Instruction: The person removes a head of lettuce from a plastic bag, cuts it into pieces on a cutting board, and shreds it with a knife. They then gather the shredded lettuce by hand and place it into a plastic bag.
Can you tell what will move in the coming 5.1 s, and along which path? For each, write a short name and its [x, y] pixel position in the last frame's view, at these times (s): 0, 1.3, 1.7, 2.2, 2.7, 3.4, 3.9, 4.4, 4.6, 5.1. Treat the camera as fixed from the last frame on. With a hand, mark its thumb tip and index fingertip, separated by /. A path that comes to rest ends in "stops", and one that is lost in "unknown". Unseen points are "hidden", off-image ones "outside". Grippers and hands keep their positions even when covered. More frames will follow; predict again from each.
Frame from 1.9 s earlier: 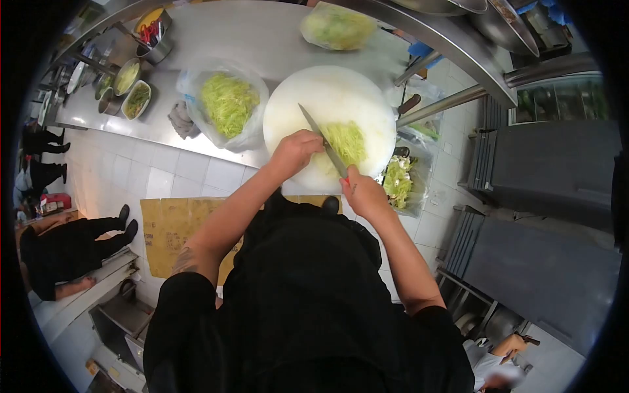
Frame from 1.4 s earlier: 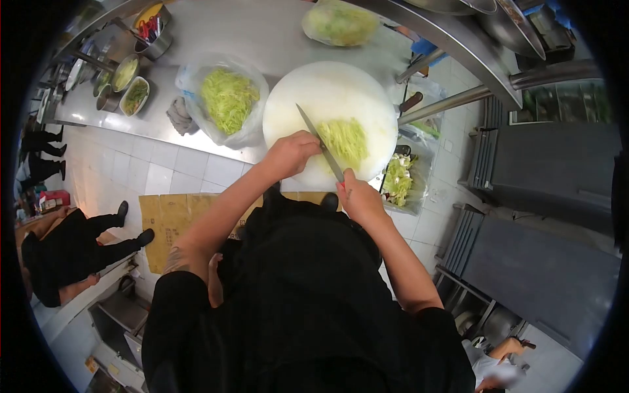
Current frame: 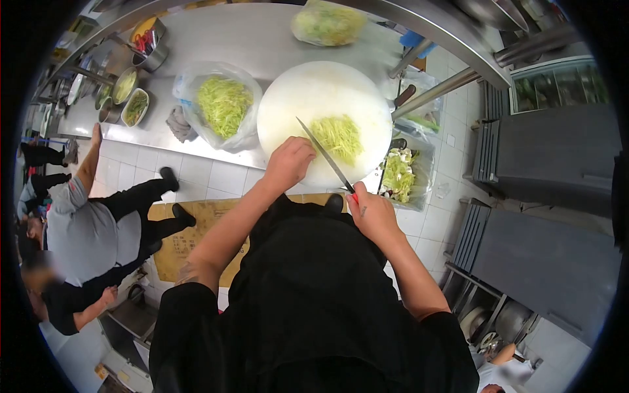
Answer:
red-handled kitchen knife: [334, 167] [344, 163] [376, 178] [329, 177] [296, 162] [367, 179] [347, 199] [358, 183] [375, 173] [377, 162]
pile of shredded lettuce: [335, 139] [335, 139] [343, 138] [336, 131] [219, 103] hidden hidden hidden hidden hidden
clear plastic bag of lettuce heads: [328, 25] [328, 25] [328, 25] [328, 25] [328, 25] [337, 38] [318, 48] [313, 44] [313, 42] [329, 48]
left hand: [311, 159]/[312, 156] [312, 185]/[311, 182] [342, 157]/[328, 110] [349, 135]/[344, 125] [235, 102]/[219, 85] [361, 36]/[357, 15] [337, 41]/[338, 35] [353, 45]/[352, 41] [336, 7]/[340, 4] [321, 65]/[324, 57]
right hand: [349, 198]/[358, 195] [358, 192]/[365, 189] [373, 200]/[370, 201] [318, 190]/[321, 194] [302, 188]/[311, 189] [360, 215]/[369, 217] [334, 234]/[343, 239] [350, 221]/[359, 225] [374, 208]/[380, 208] [375, 194]/[377, 191]

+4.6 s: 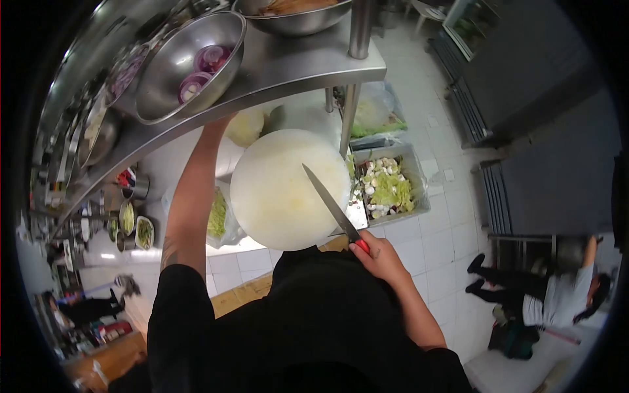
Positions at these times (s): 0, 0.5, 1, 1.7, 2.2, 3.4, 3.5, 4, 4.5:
red-handled kitchen knife: [340, 216] [344, 202] [334, 197] [337, 189] [339, 188] [346, 180] [342, 185] [345, 247] [386, 325]
clear plastic bag of lettuce heads: [245, 126] [259, 124] [271, 118] [272, 116] [270, 119] [257, 124] stops
left hand: [240, 88]/[243, 81] [258, 144]/[257, 135] [262, 130]/[258, 119] [261, 134]/[257, 122] [261, 147]/[258, 136] [240, 255]/[220, 241] [236, 269]/[215, 255] [267, 350]/[248, 344] [294, 355]/[291, 351]
right hand: [352, 247]/[360, 243] [354, 231]/[357, 226] [339, 224]/[340, 224] [347, 216]/[353, 211] [347, 217]/[354, 214] [356, 209]/[362, 203] [350, 211]/[357, 206] [358, 269]/[365, 267] [390, 339]/[394, 338]

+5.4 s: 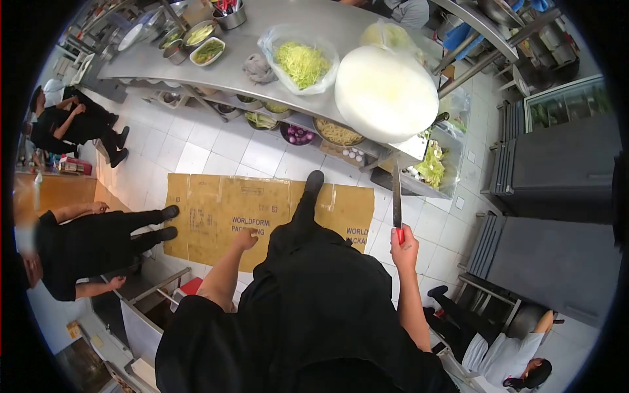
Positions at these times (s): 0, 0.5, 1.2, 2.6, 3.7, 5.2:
red-handled kitchen knife: [397, 204] [414, 155] [437, 119] [432, 118] [431, 115] [418, 102]
clear plastic bag of lettuce heads: [389, 38] [389, 38] [406, 43] [401, 43] [380, 41] [387, 39]
pale yellow lettuce head: hidden hidden hidden hidden [346, 15] [403, 83]
left hand: [257, 238]/[257, 230] [308, 128]/[300, 132] [400, 33]/[399, 34] [382, 27]/[384, 22] [356, 19]/[350, 15] [394, 98]/[398, 86]
right hand: [394, 231]/[397, 228] [408, 179]/[411, 178] [440, 142]/[440, 142] [435, 138]/[436, 139] [434, 135]/[436, 132] [428, 126]/[432, 125]

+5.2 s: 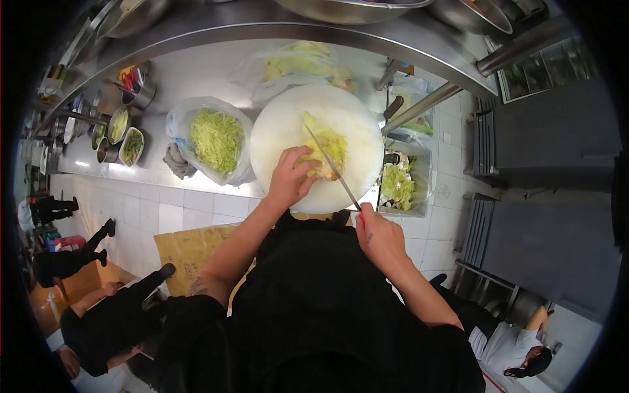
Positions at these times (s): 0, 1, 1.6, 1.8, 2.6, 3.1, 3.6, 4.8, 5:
red-handled kitchen knife: [344, 184] [387, 183] [380, 179] [364, 171] [385, 207] [366, 189] [385, 188] [379, 189] [380, 189]
pale yellow lettuce head: [323, 153] [346, 147] [344, 157] [342, 159] [307, 133] [301, 124] [339, 148] [336, 163] [336, 163]
pale yellow lettuce half: hidden [285, 125] [275, 113] stops
lettuce stem end: hidden hidden hidden hidden [362, 146] [382, 135] hidden hidden hidden
left hand: [316, 178]/[317, 164] [274, 149]/[281, 129] [342, 160]/[341, 146] [342, 161]/[339, 148] [305, 129]/[297, 117] [294, 119]/[283, 109] [333, 175]/[338, 170] [310, 148]/[306, 143] [308, 134]/[305, 130]
right hand: [358, 218]/[364, 213] [387, 211]/[393, 209] [378, 212]/[384, 213] [370, 204]/[376, 204] [391, 238]/[397, 239] [367, 212]/[371, 219] [387, 220]/[394, 218] [380, 219]/[387, 220] [380, 219]/[387, 220]

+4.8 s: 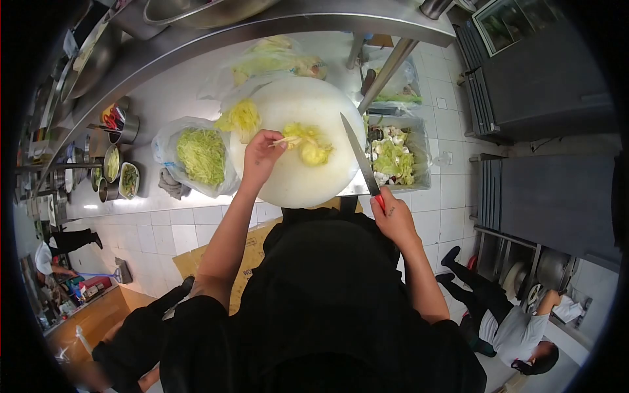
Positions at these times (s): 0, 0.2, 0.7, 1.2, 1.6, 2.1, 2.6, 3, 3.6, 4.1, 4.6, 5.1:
red-handled kitchen knife: [366, 169] [366, 169] [367, 174] [368, 169] [366, 173] [351, 173] [344, 159] [357, 184] [368, 175] [367, 167] [374, 163] [351, 156]
pale yellow lettuce head: [314, 152] [314, 152] [314, 152] [318, 157] [322, 155] [322, 157] [322, 157] [316, 158] [294, 154] [316, 147] [313, 151] [314, 153]
loose lettuce leaf: [297, 135] [292, 127] [331, 112] hidden hidden hidden hidden hidden hidden hidden hidden hidden
left hand: [285, 143]/[281, 139] [280, 130]/[276, 127] [320, 118]/[313, 110] [311, 168]/[313, 152] [324, 168]/[319, 152] [328, 167]/[321, 152] [326, 167]/[319, 152] [322, 166]/[311, 153] [299, 164]/[291, 146] [343, 138]/[331, 104] [336, 127]/[320, 97] [315, 168]/[318, 147]
right hand: [373, 200]/[380, 200] [372, 200]/[380, 200] [372, 201]/[380, 201] [375, 200]/[381, 198] [375, 203]/[380, 197] [370, 209]/[371, 196] [366, 191]/[368, 185] [372, 216]/[376, 209] [378, 207]/[385, 201] [374, 196]/[378, 190] [383, 195]/[386, 188] [369, 186]/[373, 178]

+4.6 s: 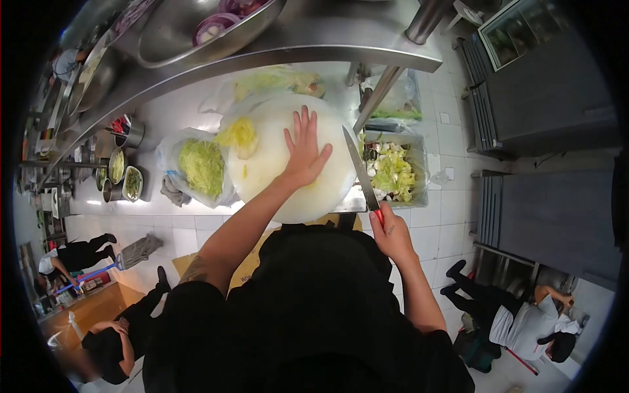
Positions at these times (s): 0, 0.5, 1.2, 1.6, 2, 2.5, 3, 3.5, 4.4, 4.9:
red-handled kitchen knife: [366, 184] [343, 176] [340, 187] [330, 179] [326, 178] [326, 176] [324, 181] [322, 180] [319, 181] [312, 177]
left hand: [330, 147]/[315, 117] [307, 187]/[310, 167] [305, 185]/[313, 174] [305, 185]/[312, 174] [305, 186]/[312, 175] [305, 185]/[310, 175] [304, 185]/[308, 177] [304, 185]/[307, 178] [304, 186]/[304, 181] [301, 188]/[301, 181]
right hand: [373, 215]/[376, 208] [359, 206]/[364, 199] [359, 217]/[365, 214] [350, 209]/[356, 205] [346, 207]/[352, 202] [346, 203]/[352, 198] [343, 210]/[350, 204] [339, 207]/[346, 202] [336, 207]/[345, 201] [330, 204]/[338, 199]

